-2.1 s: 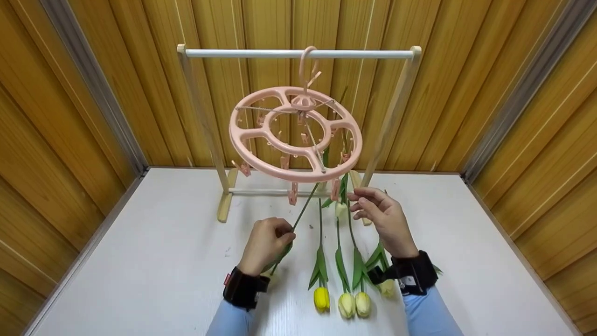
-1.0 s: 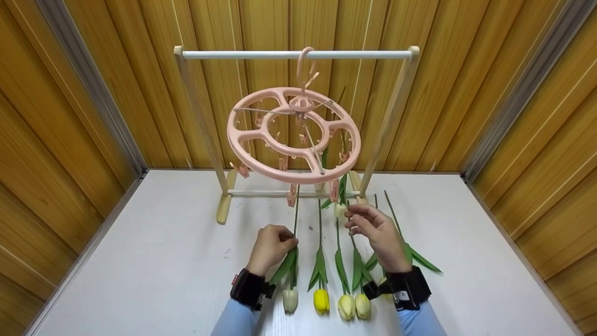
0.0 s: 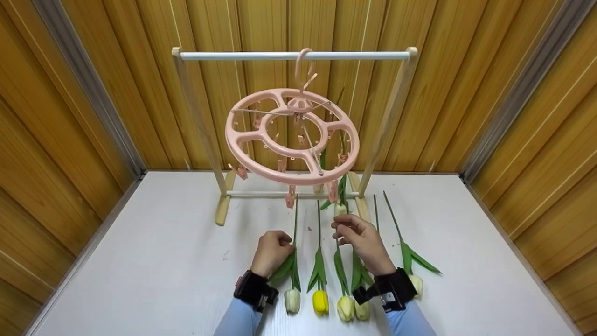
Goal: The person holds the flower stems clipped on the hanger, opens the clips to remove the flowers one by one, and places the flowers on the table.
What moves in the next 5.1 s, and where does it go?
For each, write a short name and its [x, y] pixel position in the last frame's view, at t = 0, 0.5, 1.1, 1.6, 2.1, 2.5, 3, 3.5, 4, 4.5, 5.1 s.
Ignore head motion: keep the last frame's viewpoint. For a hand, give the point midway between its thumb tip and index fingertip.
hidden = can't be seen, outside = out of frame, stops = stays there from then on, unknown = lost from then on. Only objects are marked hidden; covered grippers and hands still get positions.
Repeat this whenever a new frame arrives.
white tulip: [295, 254] [294, 255] [297, 258] [294, 260] [296, 307] stops
white tulip: [343, 185] [343, 185] [343, 185] [343, 185] [343, 185] [343, 185] [343, 185] [343, 185] [343, 193] [339, 202] [343, 209]
left hand: [296, 249] [296, 251] [296, 254] [295, 255] [296, 250] [307, 241] [330, 225] [339, 197] [340, 200] [336, 216] [340, 233]
right hand: [340, 226] [334, 232] [337, 231] [346, 226] [355, 215] [363, 192] [362, 172] [354, 157] [347, 164] [346, 174] [345, 183]

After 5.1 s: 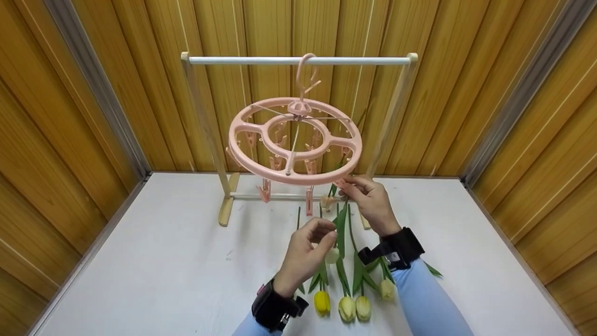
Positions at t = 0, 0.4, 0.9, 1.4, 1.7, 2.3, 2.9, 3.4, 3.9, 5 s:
white tulip: [344, 209] [329, 218] [322, 212] [314, 215] [313, 216] [306, 215] [303, 213] [300, 214] [298, 214] [294, 215]
left hand: [342, 234] [330, 228] [327, 228] [319, 226] [319, 225] [314, 222] [311, 220] [309, 219] [307, 218] [304, 220]
right hand: [346, 185] [335, 194] [322, 200] [336, 195] [341, 196] [335, 197] [326, 195] stops

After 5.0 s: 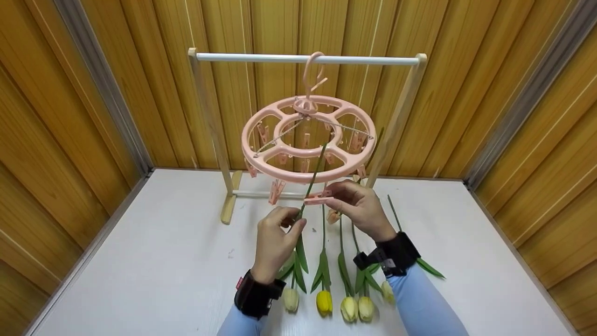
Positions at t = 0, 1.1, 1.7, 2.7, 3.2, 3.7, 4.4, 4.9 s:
white tulip: [300, 216] [301, 214] [300, 213] [294, 213] [290, 214] [281, 215] [258, 212] [247, 212]
left hand: [309, 220] [308, 219] [306, 219] [301, 217] [298, 218] [289, 220] [266, 218] [256, 217]
right hand: [330, 200] [332, 203] [334, 203] [338, 199] [340, 196] [346, 192] [353, 203] [354, 216]

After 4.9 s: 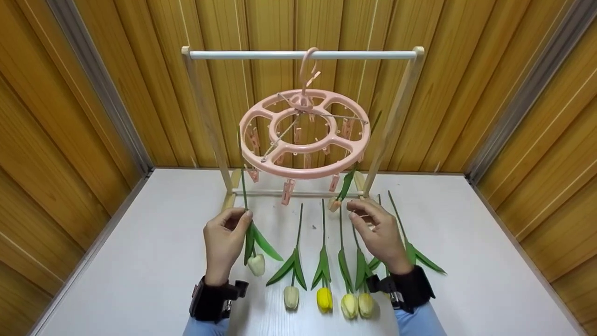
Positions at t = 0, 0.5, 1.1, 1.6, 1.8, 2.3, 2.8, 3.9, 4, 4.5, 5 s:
white tulip: [246, 211] [244, 214] [248, 221] [254, 230] [256, 233] [258, 241] [261, 247] [264, 252] stops
left hand: [255, 215] [251, 219] [254, 225] [260, 233] [262, 237] [264, 244] [266, 250] [264, 257] [264, 257] [260, 252] [270, 243]
right hand: [354, 212] [348, 218] [342, 222] [342, 223] [343, 223] [339, 225] [333, 229] [333, 228] [334, 228] [335, 227] [344, 224]

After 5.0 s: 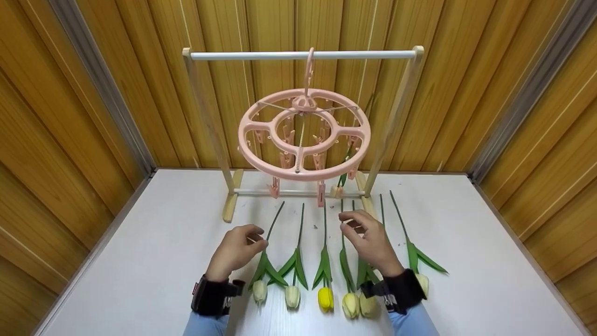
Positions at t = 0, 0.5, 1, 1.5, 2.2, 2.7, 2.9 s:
left hand: [271, 243] [296, 238] [322, 223] [332, 201] [344, 200] [335, 204] [325, 206]
right hand: [344, 224] [361, 213] [370, 196] [375, 176] [376, 153] stops

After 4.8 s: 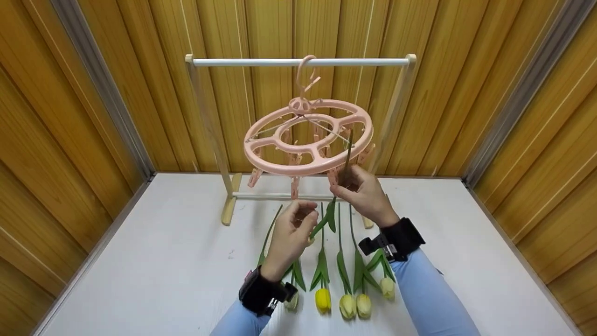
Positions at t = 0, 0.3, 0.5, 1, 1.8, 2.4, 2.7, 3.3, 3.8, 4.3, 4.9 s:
peach tulip: [335, 199] [330, 202] [327, 203] [319, 205] [312, 206] [309, 208] [310, 208] [307, 208] [307, 208] [306, 210] [303, 212]
left hand: [322, 212] [328, 211] [331, 214] [328, 214] [323, 211] [317, 216] [317, 216] [314, 215] [314, 216] stops

